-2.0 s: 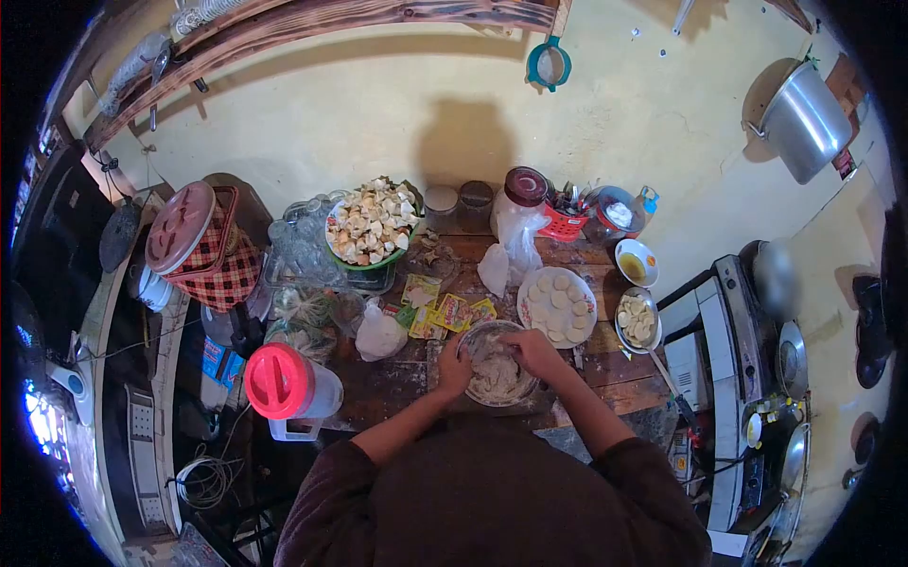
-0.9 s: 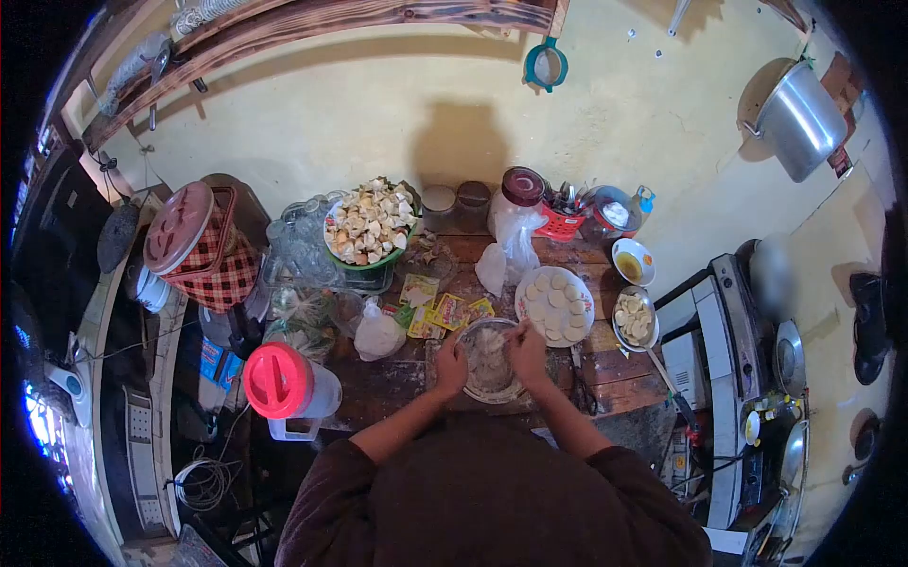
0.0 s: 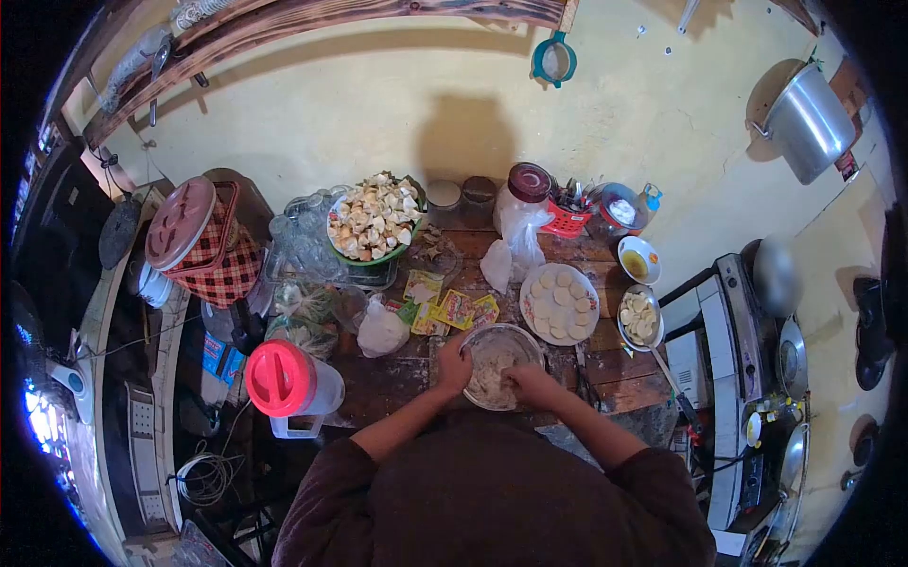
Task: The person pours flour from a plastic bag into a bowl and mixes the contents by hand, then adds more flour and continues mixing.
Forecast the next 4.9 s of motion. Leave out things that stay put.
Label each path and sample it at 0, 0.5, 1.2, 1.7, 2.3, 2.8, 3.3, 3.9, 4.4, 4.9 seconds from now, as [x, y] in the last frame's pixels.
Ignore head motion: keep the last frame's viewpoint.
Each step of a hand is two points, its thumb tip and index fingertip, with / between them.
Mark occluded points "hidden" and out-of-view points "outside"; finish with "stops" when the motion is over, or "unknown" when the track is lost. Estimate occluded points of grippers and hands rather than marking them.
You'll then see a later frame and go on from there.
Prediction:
metal spoon: [502, 376] [479, 380] [507, 367] [494, 360] [509, 357] [506, 345] [510, 357] [522, 360] [493, 366] [510, 357]
left hand: [466, 347]/[469, 329] [466, 346]/[464, 330] [471, 342]/[468, 345] [474, 345]/[470, 349] [481, 345]/[476, 348] [477, 340]/[474, 339] [480, 346]/[474, 348] [483, 341]/[476, 345] [478, 336]/[472, 336] [478, 339]/[472, 335]
right hand: [509, 382]/[510, 380] [488, 379]/[480, 376] [510, 369]/[516, 368] [489, 360]/[496, 367] [509, 359]/[517, 361] [499, 344]/[506, 348] [505, 357]/[506, 363] [520, 361]/[524, 358] [503, 374]/[505, 375] [526, 375]/[525, 373]

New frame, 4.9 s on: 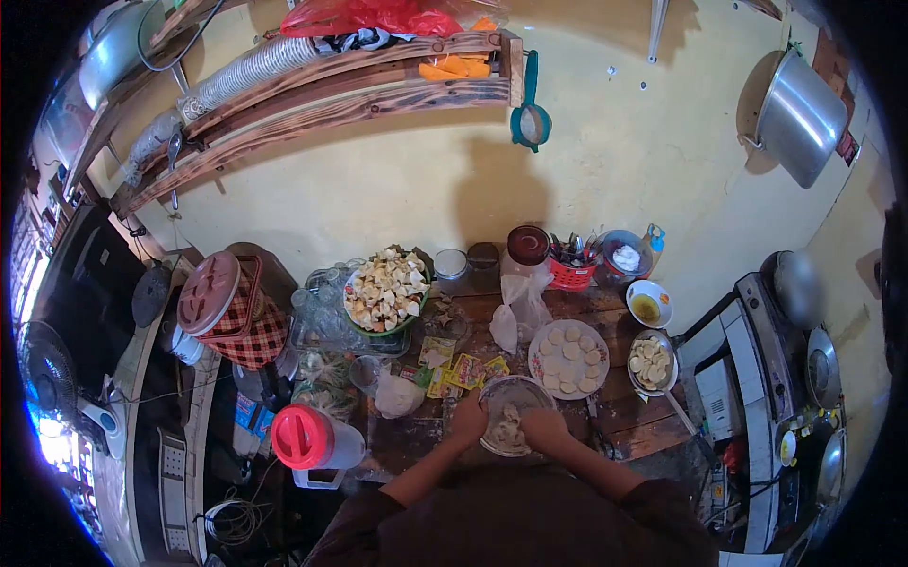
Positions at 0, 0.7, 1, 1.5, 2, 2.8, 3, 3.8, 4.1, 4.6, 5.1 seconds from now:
metal spoon: [515, 415] [522, 421] [511, 413] [515, 418] [535, 400] [516, 404] [512, 408] [513, 429] [521, 426] [513, 415] [534, 410]
right hand: [531, 431]/[531, 429] [535, 421]/[538, 419] [520, 421]/[518, 419] [525, 433]/[529, 433] [541, 406]/[543, 408] [530, 410]/[531, 408] [523, 411]/[523, 411] [516, 439]/[514, 432] [522, 422]/[514, 427] [522, 424]/[526, 425] [544, 423]/[545, 418]

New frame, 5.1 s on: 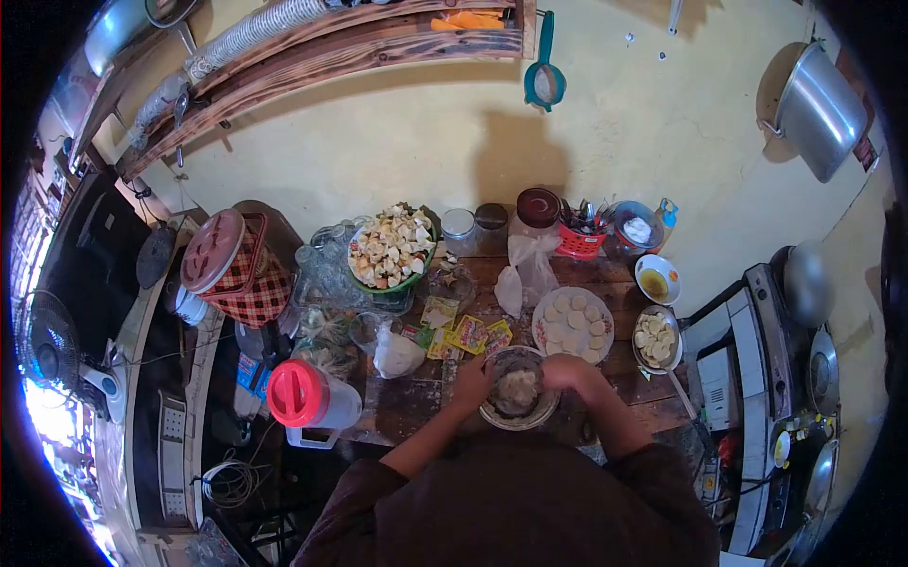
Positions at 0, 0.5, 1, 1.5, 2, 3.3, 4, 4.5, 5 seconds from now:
metal spoon: [535, 377] [523, 399] [506, 398] [529, 376] [521, 389] [503, 378] [537, 368] [511, 385] [517, 396]
left hand: [492, 359]/[484, 363] [493, 359]/[486, 361] [492, 360]/[484, 363] [493, 355]/[486, 359] [491, 358]/[485, 362] [477, 357]/[473, 365] [478, 372]/[473, 372] [484, 372]/[483, 353] [488, 375]/[489, 355]
right hand: [544, 391]/[546, 387] [536, 414]/[538, 409] [522, 404]/[523, 400] [548, 375]/[552, 370] [534, 377]/[537, 376] [500, 383]/[512, 384] [544, 384]/[547, 386] [519, 389]/[521, 388] [528, 397]/[531, 390]

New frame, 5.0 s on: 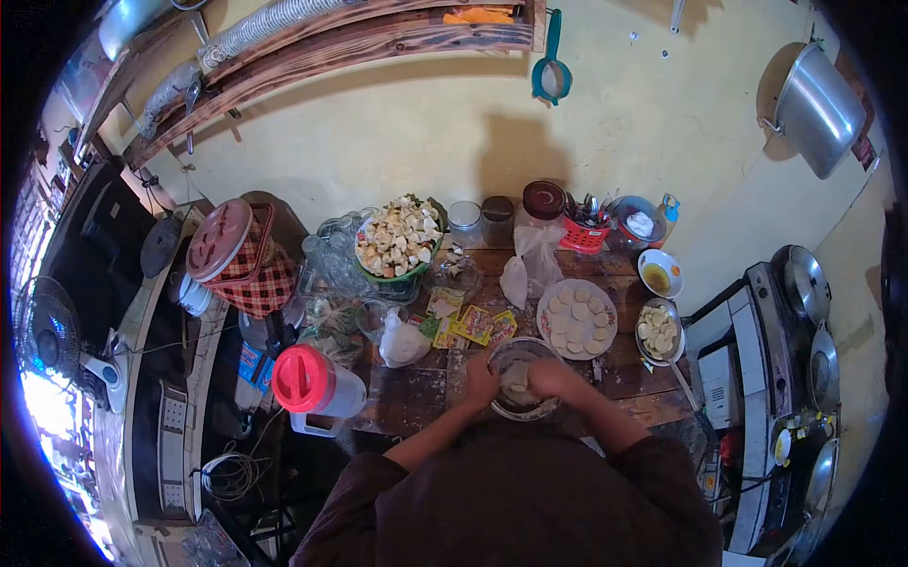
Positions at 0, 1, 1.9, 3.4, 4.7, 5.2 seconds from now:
metal spoon: [522, 384] [523, 391] [555, 342] [539, 362] [541, 358] [512, 371]
right hand: [533, 385]/[536, 379] [535, 400]/[535, 395] [569, 351]/[569, 356] [550, 356]/[555, 356] [555, 362]/[553, 370] [524, 384]/[524, 381]

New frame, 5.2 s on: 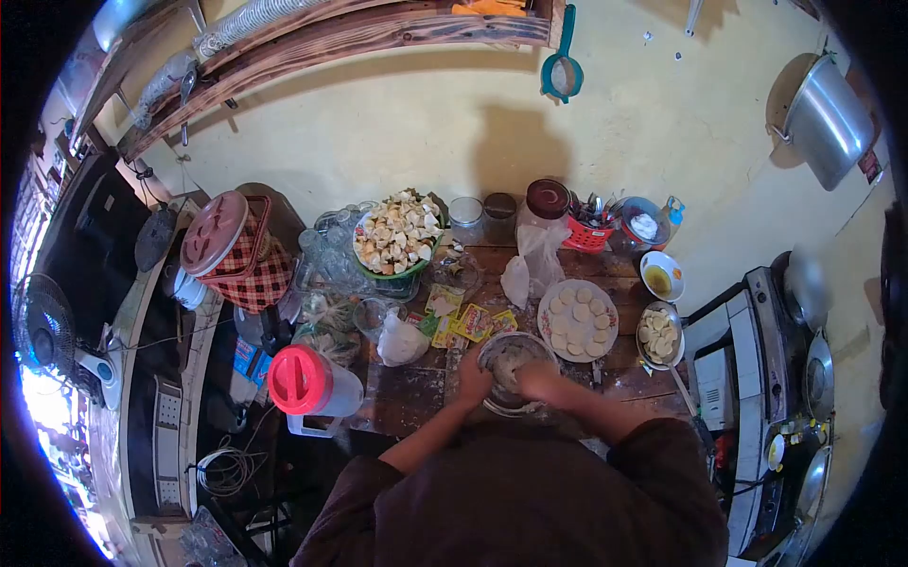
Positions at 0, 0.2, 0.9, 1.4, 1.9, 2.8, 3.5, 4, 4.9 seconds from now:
metal spoon: [512, 373] [538, 362] [528, 355] [547, 360] [543, 393] [548, 390] [555, 392] stops
plastic bag of flour: [402, 340] [402, 340] [402, 340] [402, 340] [402, 343] [439, 353] [507, 354] stops
left hand: [482, 368]/[487, 339] [487, 368]/[491, 339] [489, 369]/[493, 338] [482, 369]/[482, 337] [411, 372]/[381, 357] [436, 361]/[429, 347] [475, 365]/[492, 342] [481, 363]/[496, 347] [486, 362]/[499, 347]
right hand: [525, 387]/[524, 383] [550, 357]/[552, 355] [537, 372]/[539, 370] [571, 373]/[570, 372] [565, 401]/[566, 403] stops

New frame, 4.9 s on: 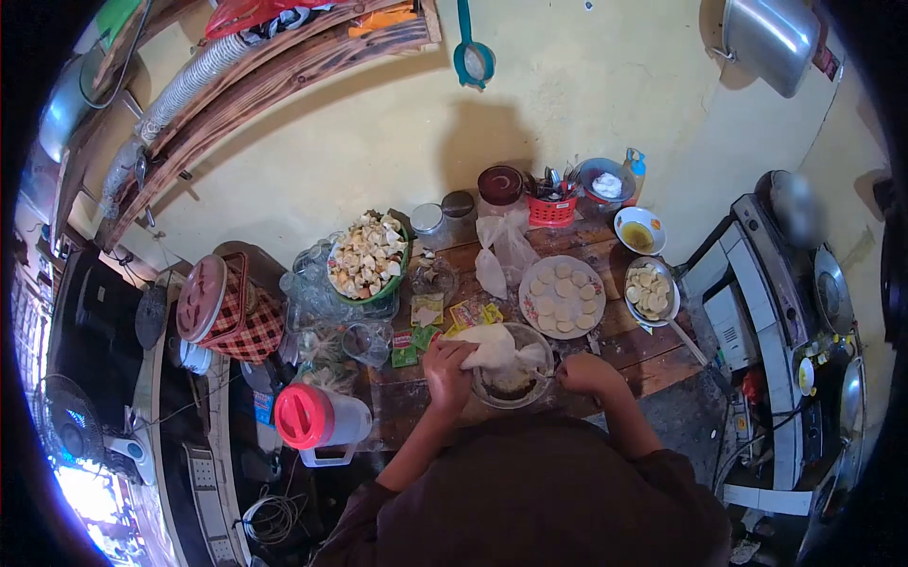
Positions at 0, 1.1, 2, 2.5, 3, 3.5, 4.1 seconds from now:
plastic bag of flour: [488, 347] [492, 347] [486, 341] [486, 344] [487, 349] [463, 353] [403, 373]
left hand: [467, 362]/[474, 345] [470, 367]/[478, 353] [464, 360]/[468, 347] [465, 362]/[466, 350] [468, 371]/[466, 354] [449, 371]/[436, 355] [411, 387]/[388, 366]
right hand: [562, 377]/[562, 377] [548, 386]/[553, 384] [537, 347]/[545, 335] [537, 340]/[541, 331] [539, 347]/[544, 342] [509, 335]/[513, 339] [394, 355]/[392, 350]

